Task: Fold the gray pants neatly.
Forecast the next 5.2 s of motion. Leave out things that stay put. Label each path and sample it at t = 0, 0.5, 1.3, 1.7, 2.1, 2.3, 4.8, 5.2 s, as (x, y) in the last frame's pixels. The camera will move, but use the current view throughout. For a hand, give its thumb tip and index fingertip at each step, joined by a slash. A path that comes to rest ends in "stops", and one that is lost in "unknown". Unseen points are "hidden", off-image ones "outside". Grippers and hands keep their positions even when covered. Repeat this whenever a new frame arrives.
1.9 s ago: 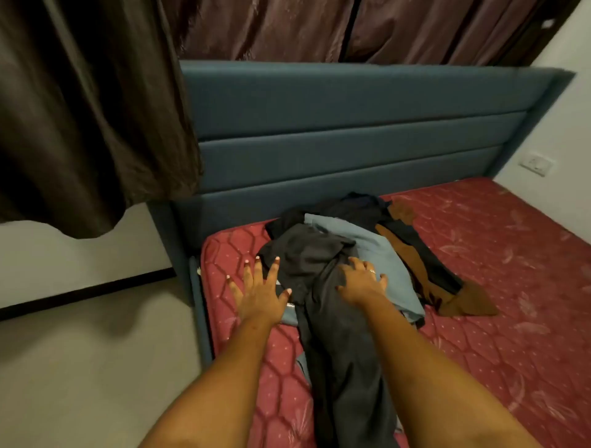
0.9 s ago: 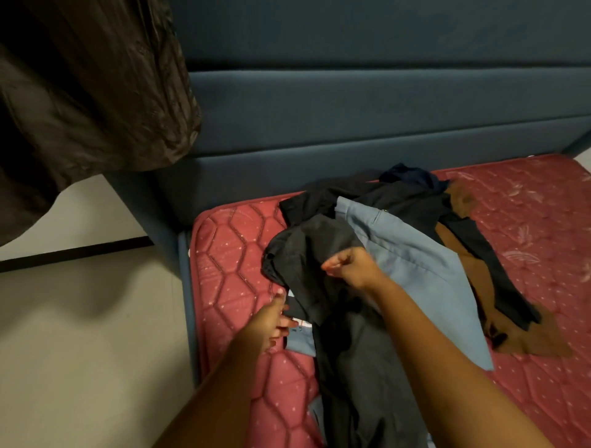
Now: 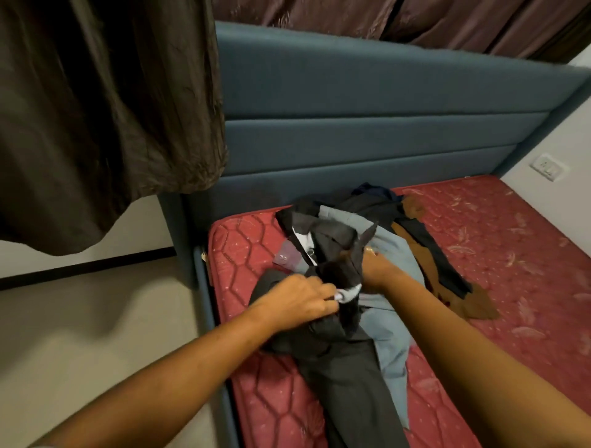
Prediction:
dark gray pants: (328, 337) (301, 369) (330, 403) outside outside outside outside outside
left hand: (312, 299)/(314, 302) (218, 293)/(226, 281) outside outside outside outside outside outside
right hand: (346, 286)/(343, 270) (346, 419)/(340, 385) (389, 377)/(379, 362) outside outside outside outside outside

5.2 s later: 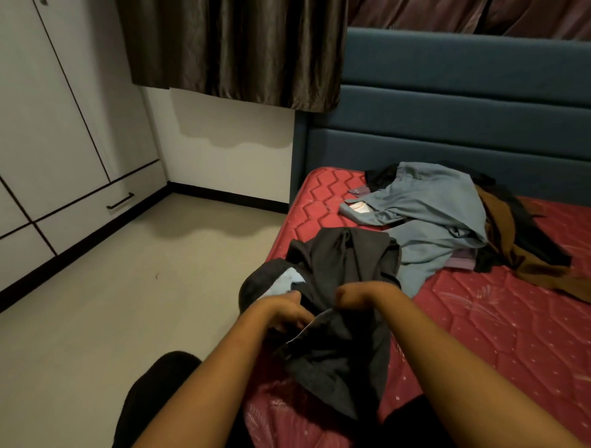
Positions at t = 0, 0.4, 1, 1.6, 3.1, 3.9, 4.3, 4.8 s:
dark gray pants: (334, 323) (339, 310) (326, 326) (321, 267) (322, 339) (327, 357) (322, 356) (323, 348)
left hand: (319, 328)/(305, 303) (308, 375)/(283, 319) (238, 271)/(245, 272) (309, 257)/(290, 224) (319, 373)/(302, 364) (332, 341)/(328, 335) (311, 327)/(307, 331) (321, 312)/(314, 307)
right hand: (344, 312)/(347, 317) (285, 329)/(288, 280) (294, 315)/(293, 308) (314, 148)/(308, 131) (335, 342)/(343, 351) (336, 317)/(330, 312) (327, 317)/(330, 316) (325, 305)/(327, 305)

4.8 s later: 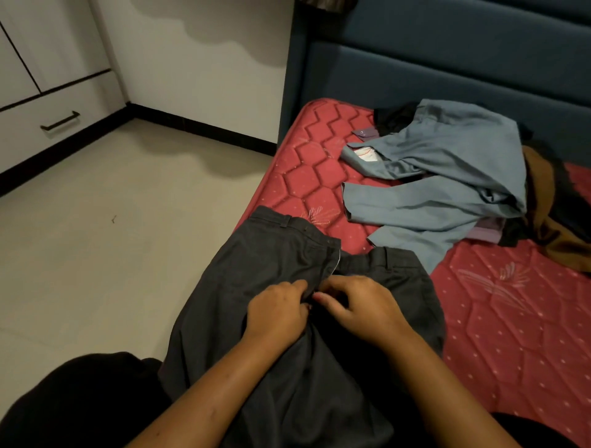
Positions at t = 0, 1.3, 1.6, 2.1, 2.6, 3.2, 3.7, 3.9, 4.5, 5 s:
dark gray pants: (314, 346) (315, 352) (312, 351) (316, 368) (305, 391) (306, 386) (314, 381) stops
left hand: (313, 297)/(304, 287) (311, 317)/(302, 301) (320, 311)/(313, 300) (330, 328)/(320, 326) (341, 384)/(309, 346) (314, 362)/(313, 294) (326, 347)/(314, 276) (338, 345)/(322, 301) (339, 343)/(321, 321) (329, 321)/(316, 313)
right hand: (321, 290)/(323, 288) (314, 302)/(315, 299) (320, 290)/(322, 291) (365, 276)/(366, 281) (327, 345)/(329, 347) (317, 336)/(327, 305) (424, 331)/(410, 347) (376, 301)/(360, 299) (343, 320)/(335, 318) (334, 311)/(339, 316)

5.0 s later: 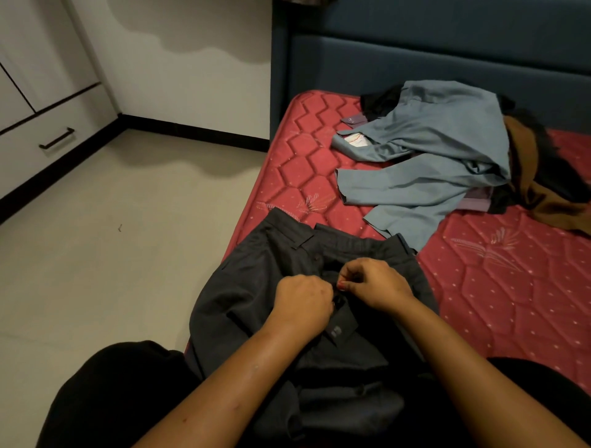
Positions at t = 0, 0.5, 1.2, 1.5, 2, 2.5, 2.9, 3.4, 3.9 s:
dark gray pants: (323, 346) (322, 351) (325, 345) (313, 340) (315, 345) (310, 337) stops
left hand: (332, 292)/(320, 287) (319, 308)/(308, 293) (328, 298)/(316, 297) (319, 270)/(316, 232) (319, 304)/(342, 264) (296, 266)/(309, 260) (313, 265)/(323, 253) (302, 259)/(307, 237) (309, 259)/(322, 244)
right hand: (336, 284)/(341, 287) (340, 290)/(342, 290) (338, 286)/(339, 287) (344, 340)/(333, 292) (333, 308)/(318, 296) (335, 285)/(333, 281) (325, 280)/(323, 279) (331, 272)/(320, 270) (324, 273)/(324, 269)

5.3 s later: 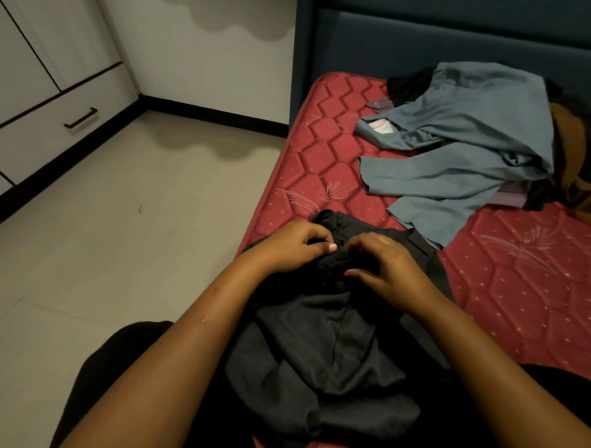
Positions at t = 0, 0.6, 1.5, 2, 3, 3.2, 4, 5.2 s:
left hand: (335, 247)/(331, 255) (331, 235)/(334, 248) (331, 264)/(324, 252) (342, 254)/(343, 254) (339, 255)/(342, 260) (331, 257)/(340, 261) (340, 255)/(348, 257) (346, 252)/(350, 251)
right hand: (345, 273)/(342, 246) (351, 270)/(346, 262) (350, 274)/(357, 268) (350, 275)/(346, 270) (364, 258)/(354, 250) (366, 256)/(359, 245) (352, 259)/(359, 253) (342, 269)/(361, 261)

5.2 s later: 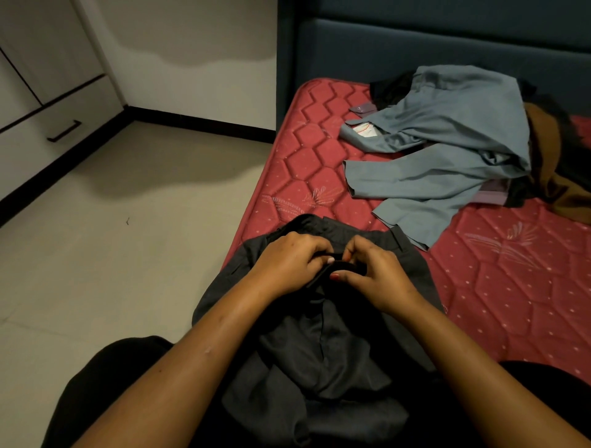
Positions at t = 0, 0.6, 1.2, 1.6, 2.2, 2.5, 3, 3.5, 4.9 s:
dark gray pants: (319, 334) (320, 336) (319, 335) (320, 335) (323, 335) (323, 335) (321, 334) (321, 337) (406, 71)
left hand: (331, 257)/(335, 256) (331, 263)/(338, 262) (330, 256)/(336, 257) (315, 264)/(321, 257) (331, 257)/(323, 266) (322, 251)/(326, 263) (329, 253)/(321, 263) (322, 279)/(313, 264) (300, 150)/(258, 133)
right hand: (328, 274)/(345, 266) (330, 272)/(351, 271) (335, 265)/(354, 269) (352, 254)/(357, 247) (334, 262)/(330, 256) (326, 262)/(330, 259) (333, 266)/(337, 261) (342, 286)/(349, 273) (466, 206)/(471, 184)

